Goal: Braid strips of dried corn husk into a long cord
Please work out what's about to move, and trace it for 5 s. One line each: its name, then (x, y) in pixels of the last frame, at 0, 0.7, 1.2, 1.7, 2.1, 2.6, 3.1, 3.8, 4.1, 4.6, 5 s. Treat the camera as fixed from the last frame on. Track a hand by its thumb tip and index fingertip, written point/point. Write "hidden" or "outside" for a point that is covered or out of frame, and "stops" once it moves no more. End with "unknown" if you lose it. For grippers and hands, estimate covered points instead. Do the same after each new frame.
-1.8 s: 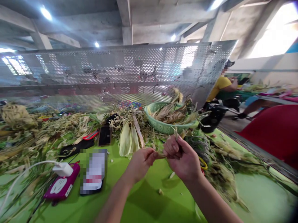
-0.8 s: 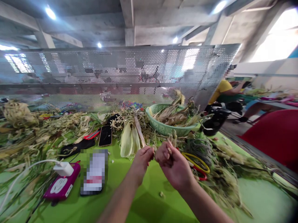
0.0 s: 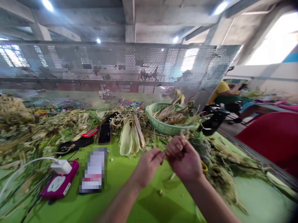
partly braided corn husk strips: (165, 154) (162, 143) (154, 155) (161, 149) (166, 142) (161, 142) (159, 149) (159, 143) (163, 140) (166, 143) (164, 150)
left hand: (164, 152)/(160, 163) (155, 147)/(158, 157) (152, 148)/(152, 157) (153, 147)/(154, 157) (154, 148)/(155, 156) (153, 150)/(154, 160) (153, 149)/(154, 158) (153, 149)/(156, 156) (155, 148)/(155, 156) (152, 146)/(152, 154) (152, 148)/(150, 155)
right hand: (179, 135)/(180, 149) (168, 142)/(164, 135) (154, 154)/(151, 154) (155, 149)/(152, 150) (158, 143)/(157, 144) (158, 148)/(156, 147) (155, 150)/(153, 151) (153, 148)/(150, 147) (156, 145)/(154, 146) (158, 145)/(157, 143) (151, 152)/(149, 152)

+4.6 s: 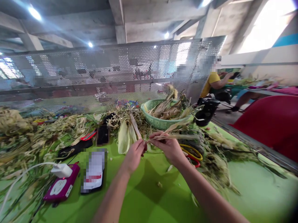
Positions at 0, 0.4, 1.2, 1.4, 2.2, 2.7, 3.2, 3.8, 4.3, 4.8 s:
partly braided corn husk strips: (159, 137) (158, 144) (163, 138) (156, 136) (157, 136) (157, 143) (157, 137) (153, 137) (153, 139) (150, 142)
right hand: (151, 140)/(151, 137) (145, 147)/(144, 147) (154, 138)/(153, 138) (155, 136)/(155, 136) (153, 138)/(154, 137) (150, 142)/(148, 142) (152, 139)/(152, 139) (153, 139)/(153, 136) (150, 142)/(151, 141) (147, 144)/(146, 145)

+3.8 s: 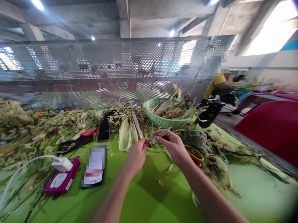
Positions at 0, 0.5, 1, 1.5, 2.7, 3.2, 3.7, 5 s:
partly braided corn husk strips: (156, 136) (156, 137) (152, 141) (152, 136) (154, 143) (152, 141) (142, 144) (138, 147)
left hand: (148, 141)/(151, 146) (148, 141)/(150, 148) (147, 141)/(149, 147) (147, 139)/(149, 145) (149, 143)/(151, 147) (149, 144)/(150, 146) (137, 149)/(133, 147) (136, 148)/(134, 146)
right hand: (156, 137)/(155, 134) (153, 141)/(153, 140) (149, 143)/(148, 143) (153, 140)/(152, 134) (151, 143)/(149, 142) (151, 142)/(151, 142) (149, 146)/(148, 144) unknown

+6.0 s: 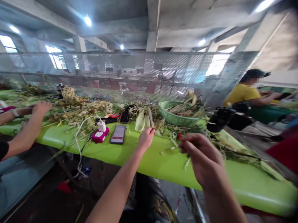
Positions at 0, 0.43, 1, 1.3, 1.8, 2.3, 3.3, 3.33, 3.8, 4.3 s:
partly braided corn husk strips: (157, 128) (161, 132) (160, 136) (162, 132) (160, 133) (160, 133) (160, 133) (160, 133) (161, 134) (157, 134)
left hand: (154, 129)/(155, 133) (161, 133)/(163, 139) (155, 135)/(156, 141) (158, 135)/(159, 140) (158, 134)/(159, 137) (156, 134)/(157, 138) (159, 135)/(161, 140) (159, 135)/(161, 141) (157, 135)/(157, 139) (157, 136)/(158, 141)
right hand: (178, 138)/(177, 135) (161, 131)/(160, 134) (159, 136)/(160, 137) (164, 131)/(163, 132) (162, 133)/(161, 134) (162, 133)/(162, 134) (161, 133)/(161, 136) (161, 132)/(161, 136) (165, 130)/(162, 132) (159, 132)/(162, 141)

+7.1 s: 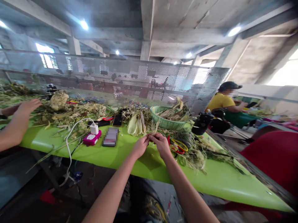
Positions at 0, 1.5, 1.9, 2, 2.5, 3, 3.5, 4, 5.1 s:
partly braided corn husk strips: (152, 134) (152, 135) (152, 135) (152, 135) (151, 135) (152, 137) (153, 138) (146, 134) (140, 139)
left hand: (150, 138)/(152, 141) (150, 137)/(151, 142) (151, 138)/(151, 142) (151, 138)/(151, 142) (150, 137)/(150, 142) (151, 139)/(152, 143) (152, 139)/(153, 142) (147, 126)/(149, 128) (132, 126)/(133, 128)
right hand: (151, 136)/(149, 136) (155, 134)/(155, 136) (156, 133)/(156, 134) (156, 134)/(155, 134) (155, 134)/(155, 136) (156, 133)/(155, 135) (155, 134)/(154, 135) (156, 132)/(153, 128) (150, 137)/(147, 139)

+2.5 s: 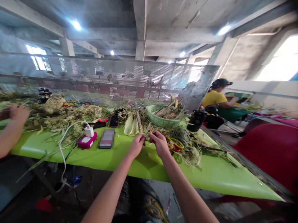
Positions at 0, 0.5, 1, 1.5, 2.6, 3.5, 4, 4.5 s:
partly braided corn husk strips: (147, 134) (148, 136) (148, 137) (141, 134) (136, 139) (139, 137) (140, 139) (138, 135)
left hand: (145, 137)/(146, 141) (146, 138)/(148, 142) (147, 138)/(149, 142) (142, 126)/(144, 128) (128, 127)/(128, 128) (129, 126)/(131, 126) stops
right hand: (150, 133)/(151, 135) (152, 132)/(151, 134) (150, 134)/(149, 134) (151, 132)/(148, 127) (145, 136)/(142, 139) (145, 136)/(144, 135) (143, 137)/(143, 137) (139, 139)/(141, 144)

